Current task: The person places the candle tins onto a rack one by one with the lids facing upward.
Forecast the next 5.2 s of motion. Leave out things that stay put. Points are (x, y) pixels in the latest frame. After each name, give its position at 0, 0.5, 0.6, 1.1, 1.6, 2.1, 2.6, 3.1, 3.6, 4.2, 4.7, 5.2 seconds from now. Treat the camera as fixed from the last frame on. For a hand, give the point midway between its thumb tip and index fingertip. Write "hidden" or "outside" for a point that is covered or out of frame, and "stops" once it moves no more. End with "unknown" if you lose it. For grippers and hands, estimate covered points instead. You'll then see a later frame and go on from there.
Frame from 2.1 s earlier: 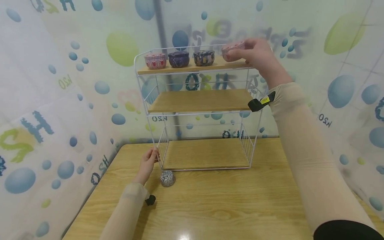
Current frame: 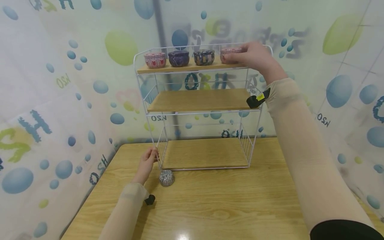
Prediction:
right hand: (226, 56) (225, 53) (225, 53) (234, 41) (240, 35) (233, 53) (211, 91) (191, 121) (180, 146) (171, 165) (169, 171) (165, 174)

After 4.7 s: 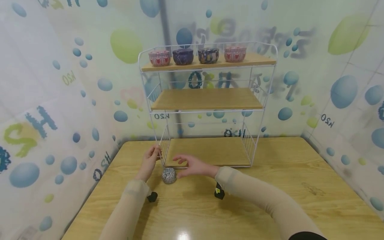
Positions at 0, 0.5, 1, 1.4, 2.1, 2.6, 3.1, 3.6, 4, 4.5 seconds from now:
black-and-white patterned candle tin: (169, 175) (169, 175) (169, 176) (169, 175) (168, 176) (169, 175) (169, 175) (175, 171) (184, 166) (195, 156)
right hand: (171, 169) (167, 171) (165, 171) (163, 173) (162, 176) (163, 177) (163, 175) (169, 172) (178, 166) (191, 156)

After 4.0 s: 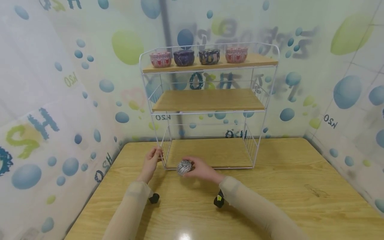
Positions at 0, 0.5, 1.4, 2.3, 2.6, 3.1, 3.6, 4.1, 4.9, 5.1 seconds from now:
black-and-white patterned candle tin: (185, 167) (197, 157) (203, 151) (204, 151) (204, 151) (205, 151) (205, 150) stops
right hand: (179, 168) (192, 157) (200, 150) (200, 150) (200, 151) (201, 151) (202, 150) stops

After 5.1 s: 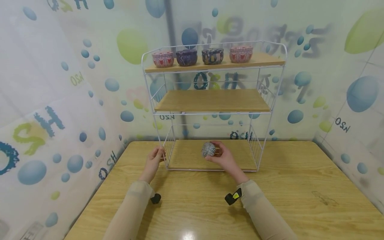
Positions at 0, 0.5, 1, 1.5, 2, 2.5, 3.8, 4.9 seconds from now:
black-and-white patterned candle tin: (209, 150) (209, 149) (209, 150) (209, 149) (209, 151) (207, 149) (210, 144) (225, 131)
right hand: (205, 150) (206, 149) (206, 149) (206, 149) (206, 151) (204, 150) (206, 145) (221, 131)

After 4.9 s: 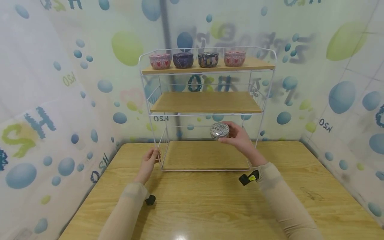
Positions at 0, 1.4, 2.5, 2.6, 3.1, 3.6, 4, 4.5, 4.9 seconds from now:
black-and-white patterned candle tin: (220, 131) (244, 104) (261, 76) (262, 72) (269, 59) (267, 57) (264, 58) stops
right hand: (216, 132) (241, 102) (256, 75) (257, 71) (264, 58) (262, 54) (259, 54) stops

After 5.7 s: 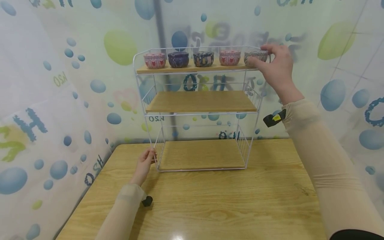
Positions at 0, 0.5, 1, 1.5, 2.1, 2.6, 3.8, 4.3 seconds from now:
right hand: (252, 52) (251, 51) (252, 50) (255, 50) (265, 63) (270, 89) (268, 123) (269, 125)

